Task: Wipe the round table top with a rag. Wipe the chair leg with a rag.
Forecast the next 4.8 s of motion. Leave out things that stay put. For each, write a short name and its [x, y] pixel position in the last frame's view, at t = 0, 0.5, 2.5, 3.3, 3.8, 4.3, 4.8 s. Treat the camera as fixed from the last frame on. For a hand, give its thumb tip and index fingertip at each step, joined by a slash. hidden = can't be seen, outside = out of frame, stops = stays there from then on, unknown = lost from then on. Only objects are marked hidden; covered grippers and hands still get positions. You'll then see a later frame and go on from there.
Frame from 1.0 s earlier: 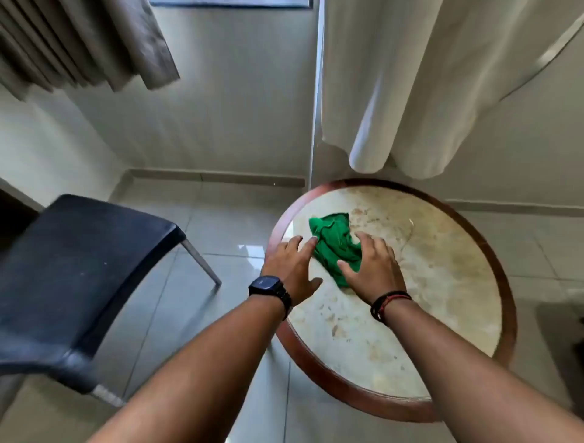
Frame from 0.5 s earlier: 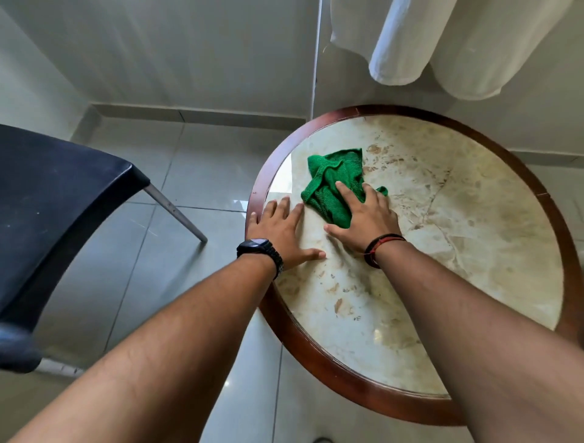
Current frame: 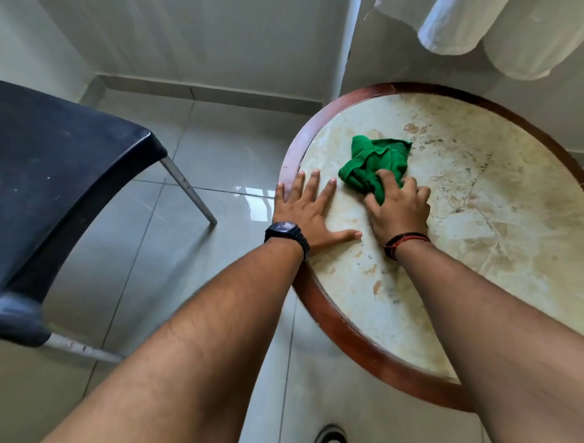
green rag: [375, 164] [150, 194] [66, 341] [58, 328] [66, 338] [73, 339] [173, 231]
left hand: [361, 230]/[333, 175] [118, 272]/[100, 212] outside/[33, 278] [5, 353]/[52, 283] unknown
right hand: [371, 193]/[384, 172] [148, 232]/[172, 206] [64, 346]/[63, 335] [49, 343]/[48, 328] [70, 338]/[64, 337] [76, 337]/[69, 339] [182, 227]/[173, 226]

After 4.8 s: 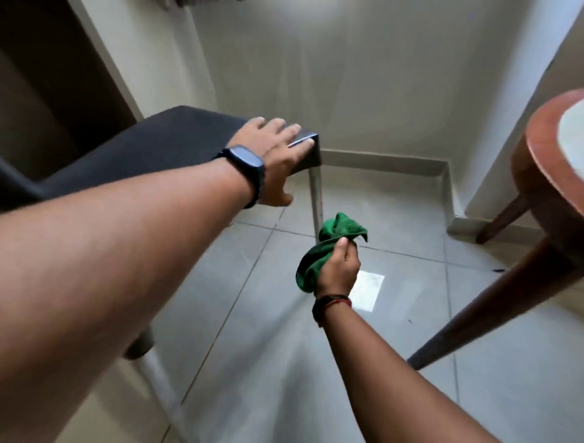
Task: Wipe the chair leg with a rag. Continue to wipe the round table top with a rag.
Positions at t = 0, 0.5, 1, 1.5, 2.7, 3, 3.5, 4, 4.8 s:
green rag: [327, 247] [326, 190] [323, 188] [325, 190] [324, 176] [321, 195] [319, 188] [336, 142] outside
left hand: [291, 198]/[311, 135] [292, 168]/[306, 124] [294, 155]/[312, 123] [291, 156]/[308, 122] [288, 158]/[304, 123] [288, 155]/[306, 123] [292, 186]/[307, 126] [312, 169]/[314, 114] outside
right hand: [343, 240]/[330, 239] [334, 185]/[326, 186] [327, 188]/[322, 187] [324, 188]/[321, 187] [315, 181]/[316, 176] [314, 195]/[313, 194] [312, 190]/[310, 190] [334, 145]/[330, 148] outside

